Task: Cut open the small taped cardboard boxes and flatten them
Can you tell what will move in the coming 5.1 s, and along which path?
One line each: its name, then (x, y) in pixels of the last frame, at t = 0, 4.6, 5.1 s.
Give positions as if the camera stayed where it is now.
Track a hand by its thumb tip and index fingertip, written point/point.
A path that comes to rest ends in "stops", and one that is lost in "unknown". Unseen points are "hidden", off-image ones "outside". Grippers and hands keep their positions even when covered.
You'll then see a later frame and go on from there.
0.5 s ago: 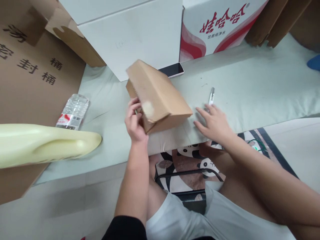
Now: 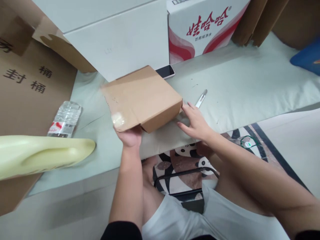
small taped cardboard box: (144, 99) outside outside
left hand: (116, 121)/(133, 103) (162, 129)/(159, 124) (159, 131)/(157, 125)
right hand: (178, 123)/(177, 103) outside unknown

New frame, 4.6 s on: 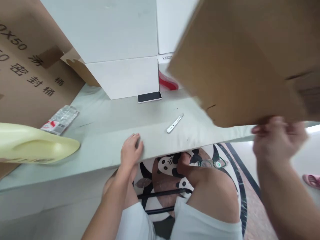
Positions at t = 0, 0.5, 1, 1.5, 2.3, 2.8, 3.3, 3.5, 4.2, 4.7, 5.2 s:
small taped cardboard box: (250, 63) (234, 73) (226, 77) stops
small taped cardboard box: (82, 69) (82, 69) (82, 69) (82, 69) (70, 108) (106, 119) (149, 118) (153, 121) (155, 126) (147, 116) (153, 132)
left hand: (143, 139)/(142, 135) (141, 141)/(141, 137) (142, 142)/(142, 137) (145, 147)/(144, 143) (140, 150)/(143, 148) (93, 116)/(97, 114) (111, 107)/(119, 111) (123, 111)/(122, 111) (129, 118)/(136, 113) (124, 132)/(136, 135) (138, 133)/(135, 122)

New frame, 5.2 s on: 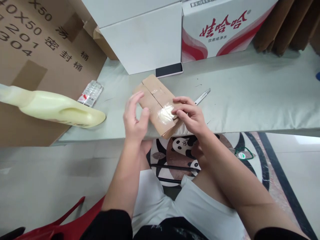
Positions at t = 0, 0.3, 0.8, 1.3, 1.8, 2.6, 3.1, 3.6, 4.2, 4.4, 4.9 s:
white utility knife: (202, 97) (199, 99) (205, 86) (201, 96) (195, 92) (194, 100) (196, 102) (191, 102) (222, 106) (211, 107) (205, 115)
small taped cardboard box: (159, 105) (163, 103) (165, 103) (164, 104) (163, 103) (164, 104) (163, 103) (162, 103) (164, 103) (165, 103) (161, 102)
left hand: (148, 108)/(147, 96) (155, 104)/(162, 97) (156, 104)/(163, 98) (155, 103)/(163, 98) (155, 104)/(164, 98) (156, 104)/(164, 99) (155, 103)/(163, 99) (155, 104)/(163, 99) (155, 104)/(161, 96) (162, 109)/(155, 92) (175, 123)/(155, 96)
right hand: (177, 111)/(172, 114) (192, 103)/(191, 100) (205, 85)/(210, 76) (199, 88)/(198, 93) (186, 84)/(177, 95) (185, 93)/(181, 101) (186, 95)/(183, 103) (181, 97)/(180, 104) (213, 101)/(204, 102) (203, 102)/(193, 102) (191, 109)/(186, 110)

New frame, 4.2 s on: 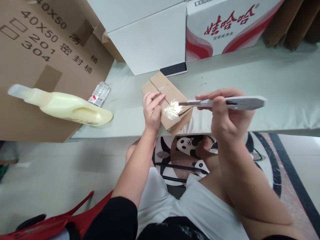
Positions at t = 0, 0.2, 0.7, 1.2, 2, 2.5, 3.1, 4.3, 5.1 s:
white utility knife: (224, 103) (213, 105) (207, 113) (205, 116) (203, 117) (200, 113) (203, 114) (200, 114) (200, 114)
small taped cardboard box: (167, 101) (168, 101) (164, 100) (165, 98) (165, 98) (165, 99) (165, 99) (153, 105) (166, 108)
left hand: (159, 102)/(165, 95) (165, 107)/(159, 91) (178, 121)/(159, 95) (182, 120)/(166, 96) (183, 120)/(166, 96) (182, 119)/(165, 95) (181, 119)/(163, 96) (135, 119)/(142, 116) (142, 125)/(142, 123)
right hand: (214, 98)/(206, 100) (205, 100)/(195, 100) (194, 107)/(189, 108) (191, 109)/(185, 113) (188, 110)/(182, 113) (184, 109)/(181, 112) (188, 110)/(184, 116) (176, 125)/(173, 108) (199, 100)/(195, 107)

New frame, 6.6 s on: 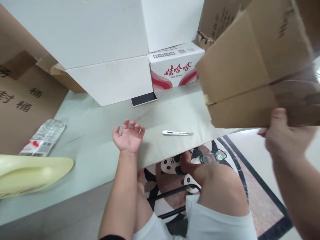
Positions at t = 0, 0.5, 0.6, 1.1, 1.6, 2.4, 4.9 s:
small taped cardboard box: (258, 70) (198, 85) stops
small cardboard box with torn patch: (64, 76) (64, 76) (64, 76) (64, 76) (64, 76) (59, 102) (135, 134)
left hand: (116, 124)/(126, 122) (119, 122)/(128, 121) (117, 122)/(126, 121) (95, 143)/(91, 143) (76, 148)/(80, 150) (76, 151)/(78, 154) (119, 142)/(123, 131)
right hand: (270, 107)/(273, 112) (241, 60)/(253, 53) (225, 67)/(233, 62) (143, 100)/(142, 95) (61, 102)/(56, 97) (62, 112)/(54, 92) (152, 156)/(144, 141)

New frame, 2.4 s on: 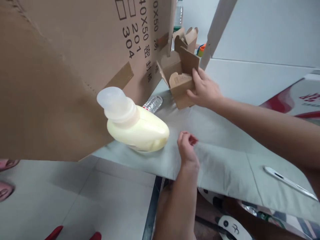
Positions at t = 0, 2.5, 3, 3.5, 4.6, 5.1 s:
white utility knife: (289, 182) (289, 182) (296, 167) outside outside (302, 174)
small cardboard box with torn patch: (181, 79) (269, 153) (255, 148) (277, 152) (277, 154) (241, 131)
left hand: (188, 133)/(187, 136) (257, 156)/(248, 140) (251, 152)/(249, 141) (275, 162)/(264, 147) (277, 160)/(265, 147) (238, 137)/(228, 125)
right hand: (187, 90)/(190, 69) (304, 203)/(292, 173) (297, 174)/(290, 170) outside outside (295, 174)/(285, 157)

